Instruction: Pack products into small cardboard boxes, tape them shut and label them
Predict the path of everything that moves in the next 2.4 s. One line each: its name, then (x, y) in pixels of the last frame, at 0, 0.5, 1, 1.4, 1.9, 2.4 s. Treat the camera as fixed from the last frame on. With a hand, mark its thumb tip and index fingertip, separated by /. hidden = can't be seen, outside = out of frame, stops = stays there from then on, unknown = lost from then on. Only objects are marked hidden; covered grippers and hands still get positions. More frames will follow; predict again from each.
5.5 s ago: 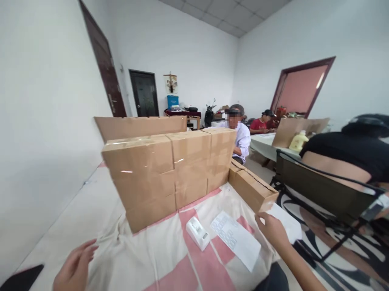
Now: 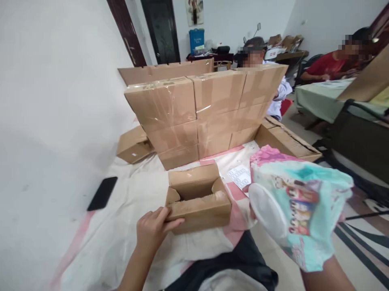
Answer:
small cardboard box with torn flaps: (198, 200) (198, 207) (191, 217) (183, 205) (184, 200) (181, 202)
teal and pink wet wipes pack: hidden hidden (213, 182) (193, 184) (190, 191) (190, 194)
left hand: (177, 217)/(165, 216) (182, 226)/(181, 214) (183, 237)/(189, 238) (178, 224)/(185, 230) (176, 227)/(183, 231) (176, 226)/(183, 228)

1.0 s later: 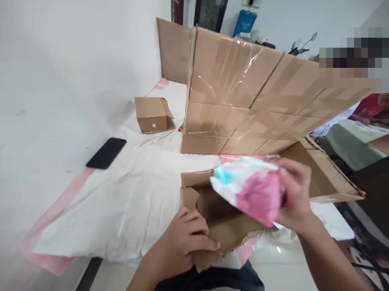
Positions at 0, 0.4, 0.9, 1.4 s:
small cardboard box with torn flaps: (220, 220) (211, 203) (215, 197) (211, 198)
teal and pink wet wipes pack: (249, 188) (216, 179) (212, 186) (208, 188)
left hand: (207, 241)/(218, 246) (204, 224)/(211, 234) (204, 227)/(206, 233) (206, 227)/(207, 229)
right hand: (247, 194)/(249, 177) (222, 186)/(200, 183) (218, 202)/(199, 212) (211, 197)/(199, 190)

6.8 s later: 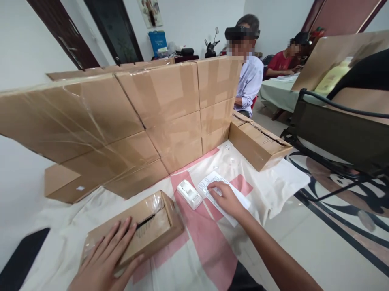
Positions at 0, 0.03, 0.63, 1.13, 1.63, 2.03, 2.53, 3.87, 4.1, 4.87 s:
right hand: (211, 190)/(207, 190) (207, 190)/(202, 190) (192, 187)/(191, 185) (192, 187)/(192, 191) (197, 193)/(197, 186) (204, 201)/(207, 204) (202, 200)/(205, 206) (196, 201)/(206, 211) (196, 199)/(207, 210) (198, 200)/(210, 211)

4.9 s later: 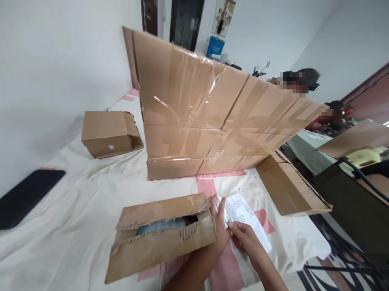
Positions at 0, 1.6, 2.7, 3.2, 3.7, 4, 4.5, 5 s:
small cardboard box with torn flaps: (163, 234) (163, 234) (163, 234) (163, 234) (170, 232) (172, 231) (170, 230) (173, 229)
white tape dispenser: hidden (209, 202) (205, 201) (210, 204) (216, 208) (220, 211) stops
strip of clear tape: hidden hidden hidden hidden hidden (171, 280) (178, 227) (167, 223)
right hand: (229, 220)/(233, 236) (247, 233)/(235, 235) (245, 234)/(233, 235) unknown

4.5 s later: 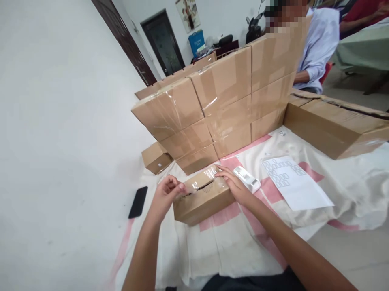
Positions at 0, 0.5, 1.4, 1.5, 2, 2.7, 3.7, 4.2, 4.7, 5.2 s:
small cardboard box with torn flaps: (202, 196) (203, 195) (202, 195) (202, 196) (193, 199) stops
white sheet of labels: (296, 183) (296, 183) (296, 183) (296, 183) (283, 182) (281, 201) (276, 190) (272, 192) (285, 186) (266, 183)
strip of clear tape: (194, 187) (194, 190) (191, 187) (192, 197) stops
left hand: (183, 183)/(175, 188) (191, 192)/(185, 190) (185, 181)/(182, 177) (186, 182)/(181, 176) (290, 206)/(295, 208) (282, 204)/(273, 193) (267, 186)/(268, 180) (270, 191)/(267, 188) (263, 187)/(265, 188) (275, 202)/(262, 191)
right hand: (224, 178)/(214, 177) (226, 177)/(215, 177) (225, 177)/(215, 176) (233, 177)/(223, 171) (288, 185)/(299, 169) (287, 191)/(286, 170) (275, 183)/(279, 160) (278, 191)/(275, 164) (292, 170)/(292, 154) (264, 194)/(274, 205)

